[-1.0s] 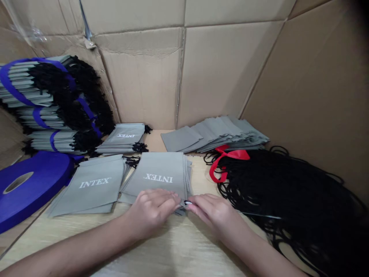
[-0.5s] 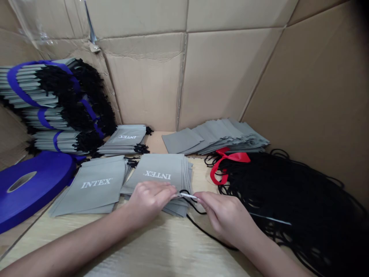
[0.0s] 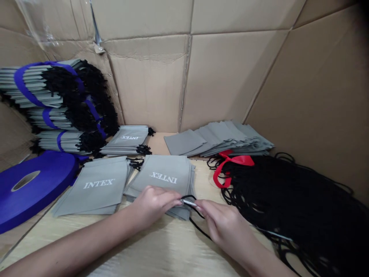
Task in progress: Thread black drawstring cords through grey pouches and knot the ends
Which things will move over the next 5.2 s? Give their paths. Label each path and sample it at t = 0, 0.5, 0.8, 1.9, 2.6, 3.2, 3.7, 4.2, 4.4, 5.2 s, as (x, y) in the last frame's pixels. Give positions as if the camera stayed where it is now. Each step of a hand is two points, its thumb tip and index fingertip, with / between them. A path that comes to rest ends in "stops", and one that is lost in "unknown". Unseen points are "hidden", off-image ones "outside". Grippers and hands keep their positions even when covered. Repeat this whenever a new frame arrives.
grey INTEX pouch: (163, 178) (161, 176) (160, 179) (157, 180) (157, 184) (164, 187) (170, 168) (171, 172) (173, 173) (176, 181)
long threading needle with white tip: (238, 222) (233, 222) (233, 224) (238, 219) (230, 219) (211, 196) (206, 177) (206, 179) (203, 179) (190, 178)
black drawstring cord: (197, 222) (198, 222) (200, 228) (196, 224) (192, 224) (208, 219) (216, 209) (217, 211) (218, 211) (217, 216)
left hand: (180, 203)/(182, 198) (177, 196)/(177, 196) (174, 201)/(175, 202) (176, 198)/(178, 201) (180, 203)/(180, 204) (175, 188)/(181, 186) (147, 148)/(147, 150) (153, 152)/(154, 153) (155, 154)/(156, 156) (160, 166)/(160, 166)
right hand: (204, 207)/(194, 208) (200, 202)/(196, 213) (196, 205)/(199, 224) (218, 206)/(208, 212) (212, 202)/(202, 205) (218, 197)/(210, 199) (220, 183)/(212, 181) (219, 184)/(212, 184) (216, 183)/(210, 184) (214, 188)/(206, 183)

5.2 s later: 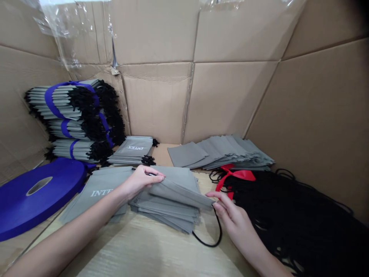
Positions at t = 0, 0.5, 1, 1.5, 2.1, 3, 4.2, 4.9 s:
grey INTEX pouch: (180, 193) (184, 193) (184, 195) (184, 196) (185, 193) (189, 191) (191, 190) (206, 167)
long threading needle with white tip: (193, 191) (191, 191) (190, 191) (190, 190) (190, 188) (192, 184) (195, 184) (216, 161)
black drawstring cord: (220, 231) (223, 230) (224, 232) (224, 229) (224, 229) (225, 226) (220, 219) (217, 204)
left hand: (165, 178)/(164, 178) (162, 170)/(154, 173) (160, 167)/(155, 173) (162, 169)/(156, 178) (155, 161)/(158, 171) (157, 167)/(156, 158) (155, 165)/(161, 166) (161, 173)/(166, 163)
right hand: (216, 201)/(208, 197) (213, 198)/(215, 206) (213, 198)/(217, 209) (215, 197)/(220, 209) (219, 195)/(222, 206) (221, 192)/(224, 202) (224, 191)/(228, 201) (242, 182)/(245, 192)

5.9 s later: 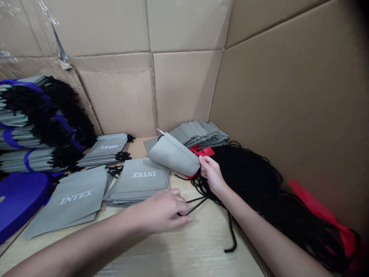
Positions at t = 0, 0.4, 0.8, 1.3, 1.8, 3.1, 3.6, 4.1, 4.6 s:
grey INTEX pouch: (174, 155) (172, 161) (171, 162) (172, 161) (170, 164) (168, 172) (160, 174) (143, 169) (139, 168)
long threading needle with white tip: (179, 144) (174, 149) (173, 151) (175, 149) (173, 154) (167, 165) (171, 172) (203, 156) (202, 159)
black drawstring cord: (184, 178) (183, 178) (182, 179) (182, 178) (183, 179) (142, 169) (157, 167) (173, 166) (170, 168)
black drawstring cord: (196, 204) (115, 199) (86, 205) (96, 200) (94, 215) (101, 198) (87, 221) (92, 205) (90, 200)
left hand: (191, 222)/(178, 223) (112, 179)/(110, 189) (108, 165)/(107, 168) (111, 175)/(114, 169) (139, 165)/(138, 168) (129, 153)/(133, 155) (147, 177)/(148, 175) (129, 162)/(123, 169) (126, 161)/(121, 168)
right hand: (199, 157)/(201, 163) (195, 159)/(198, 165) (194, 159)/(198, 166) (195, 158)/(197, 164) (193, 159)/(196, 166) (188, 166)/(193, 172) (186, 169)/(186, 170) (220, 147)/(224, 145) (219, 150)/(222, 151)

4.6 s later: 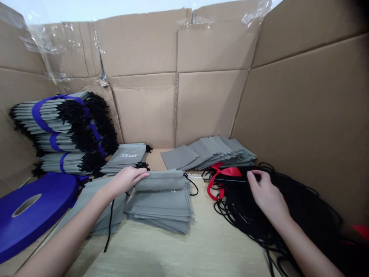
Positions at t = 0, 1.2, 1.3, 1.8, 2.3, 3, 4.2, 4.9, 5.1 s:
grey INTEX pouch: (161, 183) (165, 191) (166, 192) (161, 197) stops
long threading needle with white tip: (228, 180) (224, 197) (225, 197) (227, 189) (234, 192) (227, 204) (229, 209) stops
black drawstring cord: (194, 187) (197, 196) (197, 195) (191, 200) (187, 196) (187, 200) (190, 205) stops
black drawstring cord: (112, 212) (106, 232) (101, 244) (117, 202) (113, 204) (118, 202) stops
left hand: (149, 174)/(143, 181) (158, 187)/(152, 186) (165, 192)/(166, 186) (177, 197)/(169, 200) (176, 190)/(172, 195) (175, 191)/(173, 196) (178, 195)/(175, 201) (178, 195)/(178, 200) (177, 196)/(178, 199)
right hand: (249, 173)/(251, 174) (207, 194)/(202, 187) (208, 200)/(204, 189) (218, 193)/(200, 190) (215, 193)/(202, 187) (203, 199)/(195, 194) (205, 203)/(196, 200) stops

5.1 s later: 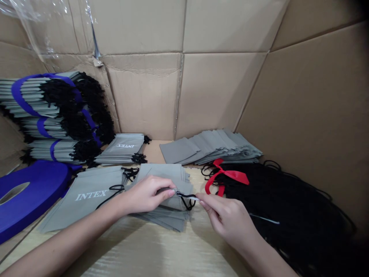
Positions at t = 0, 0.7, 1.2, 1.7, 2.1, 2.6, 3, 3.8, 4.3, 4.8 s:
grey INTEX pouch: (156, 192) (156, 192) (156, 192) (157, 192) (158, 191) (162, 190) (168, 190) (167, 191) (169, 192) (173, 190)
long threading needle with white tip: (229, 209) (230, 209) (235, 212) (233, 214) (231, 214) (231, 214) (230, 212) (233, 211) (234, 213) (237, 228)
black drawstring cord: (187, 204) (187, 205) (188, 203) (187, 197) (186, 195) (187, 197) (190, 207) (190, 207) (189, 207) (190, 215)
left hand: (175, 193)/(176, 196) (175, 193)/(175, 196) (177, 194)/(175, 195) (174, 191)/(171, 191) (178, 194)/(175, 192) (171, 188)/(173, 195) (171, 187)/(175, 196) (175, 189)/(176, 196) (177, 193)/(178, 200) (186, 206)/(179, 208)
right hand: (205, 202)/(195, 197) (204, 202)/(194, 197) (204, 202)/(195, 197) (204, 201)/(194, 196) (202, 201)/(194, 198) (202, 201)/(194, 198) (204, 202)/(194, 198) (206, 201)/(196, 197) (205, 204)/(195, 203) (200, 213)/(192, 216)

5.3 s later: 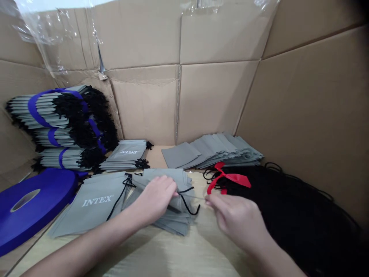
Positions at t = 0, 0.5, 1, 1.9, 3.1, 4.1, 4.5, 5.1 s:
grey INTEX pouch: (160, 192) (157, 193) (158, 204) (172, 189) (173, 196) (177, 192) (177, 196) (178, 197)
long threading needle with white tip: (208, 199) (207, 197) (195, 208) (184, 186) (180, 183) (182, 181) (182, 184) (181, 185)
black drawstring cord: (190, 208) (188, 205) (191, 213) (202, 201) (209, 199) (211, 196) (210, 201) (213, 202)
black drawstring cord: (119, 198) (118, 190) (122, 193) (136, 190) (134, 175) (139, 181) (135, 186) (138, 190)
left hand: (177, 192)/(173, 198) (174, 189)/(169, 195) (185, 205)/(178, 207) (143, 169)/(142, 174) (132, 159)/(134, 169) (149, 171)/(152, 167) (148, 172)/(148, 171) (143, 176)/(149, 175)
right hand: (214, 201)/(208, 207) (219, 198)/(211, 200) (204, 209)/(198, 215) (203, 195)/(201, 197) (206, 192)/(211, 199) (209, 188)/(212, 195) (206, 189)/(212, 198) (208, 187)/(213, 195)

